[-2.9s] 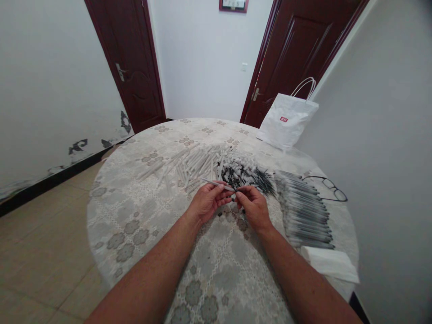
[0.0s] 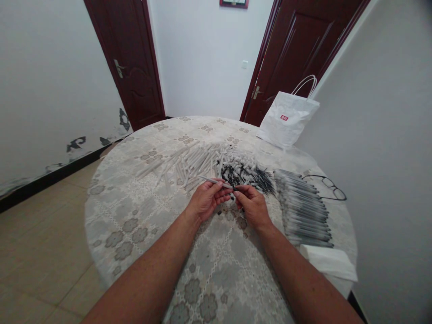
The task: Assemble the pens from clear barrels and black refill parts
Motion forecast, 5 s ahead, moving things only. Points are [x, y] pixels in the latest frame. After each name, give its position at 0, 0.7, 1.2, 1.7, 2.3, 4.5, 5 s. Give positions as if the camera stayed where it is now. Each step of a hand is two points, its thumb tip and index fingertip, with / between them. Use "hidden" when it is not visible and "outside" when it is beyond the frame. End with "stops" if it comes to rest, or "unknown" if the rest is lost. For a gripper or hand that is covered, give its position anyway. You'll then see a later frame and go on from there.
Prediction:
clear pen barrel: [218, 183] [218, 183] [219, 184] [220, 186] [223, 185] [224, 188] [228, 186]
right hand: [236, 192]/[236, 190] [236, 193]/[236, 190] [237, 193]/[236, 189] [239, 193]/[238, 196] [241, 193]/[238, 198] [243, 191]/[239, 205] [240, 194]/[237, 193]

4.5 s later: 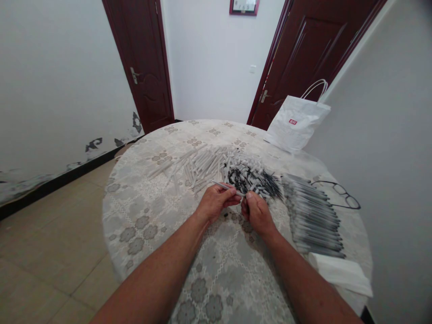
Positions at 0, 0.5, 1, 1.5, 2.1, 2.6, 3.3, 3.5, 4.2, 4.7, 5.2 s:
clear pen barrel: [231, 190] [235, 188] [247, 177] [247, 179] [233, 184] [234, 186] [233, 189] [231, 188] [226, 190] [236, 192] [307, 189]
left hand: [236, 190]/[234, 189] [227, 182]/[228, 186] [218, 189]/[219, 186] [225, 206]/[229, 202] [214, 175]/[216, 178] [215, 176]/[217, 176] [216, 176]/[217, 175] [214, 174]/[214, 176] [216, 174]/[216, 176] [233, 185]/[233, 185] [230, 185]/[228, 187]
right hand: [249, 194]/[245, 207] [247, 197]/[243, 195] [261, 191]/[261, 187] [261, 191]/[260, 188] [254, 198]/[251, 194] [252, 198]/[249, 194] [249, 199]/[246, 195] [245, 201]/[242, 194] [239, 203]/[236, 202] [242, 201]/[238, 197] [321, 198]/[316, 196]

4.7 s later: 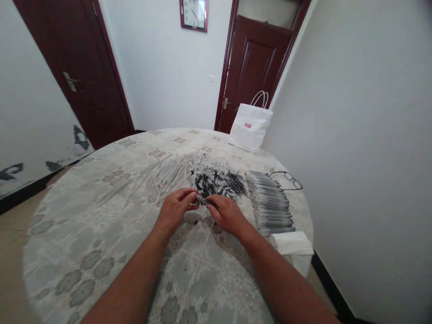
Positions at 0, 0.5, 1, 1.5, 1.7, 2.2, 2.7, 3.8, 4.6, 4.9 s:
clear pen barrel: [201, 200] [262, 183] [261, 186] hidden hidden hidden hidden hidden hidden hidden
clear pen barrel: hidden hidden hidden hidden hidden [187, 183] [188, 200] [178, 192] [180, 197] [183, 200]
thin black pen refill: hidden hidden hidden hidden hidden hidden hidden [214, 192] [195, 195] [192, 198]
left hand: [196, 194]/[198, 193] [194, 194]/[194, 196] [191, 195]/[192, 197] [182, 193]/[183, 192] [174, 191]/[176, 189] [171, 193]/[174, 189] [187, 205]/[194, 194] [181, 190]/[181, 193] stops
right hand: [208, 207]/[204, 203] [273, 188]/[270, 187] [274, 190]/[271, 188] [227, 201]/[224, 199] [213, 200]/[214, 199] [188, 196]/[191, 194] [194, 203]/[190, 205] [215, 199]/[215, 200] [203, 195]/[202, 193] [200, 200]/[200, 193]

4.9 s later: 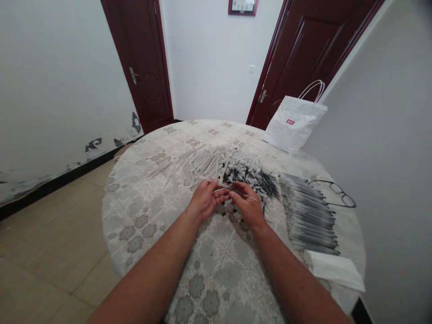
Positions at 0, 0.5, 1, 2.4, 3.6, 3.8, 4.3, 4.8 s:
clear pen barrel: [216, 189] [230, 193] [212, 182] [219, 182] [223, 186] stops
black pen tip: hidden hidden [234, 207] [234, 187] [237, 189] stops
left hand: [219, 180]/[216, 183] [235, 192]/[236, 190] [212, 176]/[212, 181] [221, 180]/[217, 182] [224, 182]/[222, 185] stops
right hand: [233, 193]/[233, 185] [245, 187]/[233, 183] [237, 213]/[235, 211] [237, 190]/[236, 187] [239, 193]/[237, 188] [239, 192]/[237, 192] stops

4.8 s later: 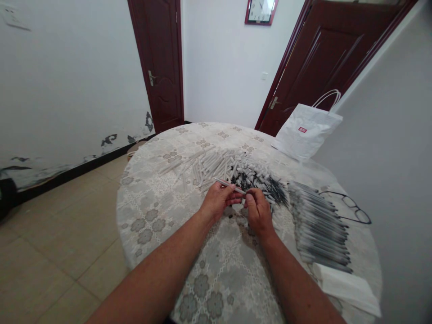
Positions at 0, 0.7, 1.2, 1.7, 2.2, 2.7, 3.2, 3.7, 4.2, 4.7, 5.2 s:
clear pen barrel: [232, 187] [231, 187] [232, 186] [235, 187] [252, 177] [254, 187] [246, 186] [244, 185] [237, 185] [228, 185] [236, 187]
left hand: [236, 185]/[232, 186] [235, 184]/[231, 185] [236, 184]/[232, 185] [239, 186]/[234, 187] [207, 170]/[206, 171] [235, 200]/[236, 196] [225, 180]/[224, 176] [224, 178]/[220, 179] [225, 178]/[222, 179] [219, 174]/[220, 174] [231, 179]/[232, 177]
right hand: [249, 196]/[246, 196] [247, 197]/[246, 194] [247, 196]/[245, 198] [247, 196]/[246, 196] [264, 190]/[263, 188] [273, 191]/[268, 186] [266, 191]/[263, 189] [263, 191]/[260, 189] [254, 194]/[251, 190] [241, 199]/[238, 193] [244, 197]/[240, 198]

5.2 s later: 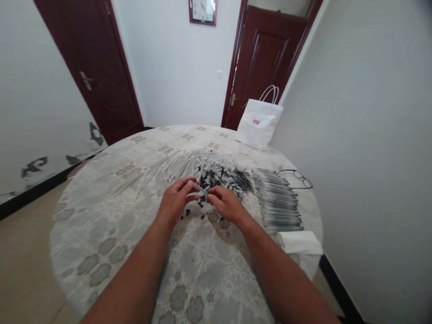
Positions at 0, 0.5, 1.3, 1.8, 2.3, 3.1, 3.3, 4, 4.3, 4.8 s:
clear pen barrel: [200, 189] [249, 180] [267, 179] hidden hidden hidden hidden hidden hidden hidden
thin black pen refill: hidden [241, 210] [241, 210] [241, 210] [241, 210] [241, 210] [241, 210] [241, 210] [236, 211] [222, 202]
left hand: [193, 183]/[196, 180] [200, 188]/[201, 187] [197, 190]/[197, 189] [188, 193]/[191, 190] [184, 193]/[188, 190] [196, 193]/[196, 191] [193, 189]/[193, 188] [192, 187]/[191, 188] [192, 189]/[192, 188] [195, 190]/[194, 190]
right hand: [210, 197]/[207, 198] [257, 184]/[254, 184] [278, 182]/[275, 181] [225, 195]/[219, 192] [197, 200]/[198, 199] [231, 187]/[229, 186] [239, 195]/[236, 193] [244, 203]/[246, 203] [235, 202]/[237, 199] [224, 196]/[224, 187]

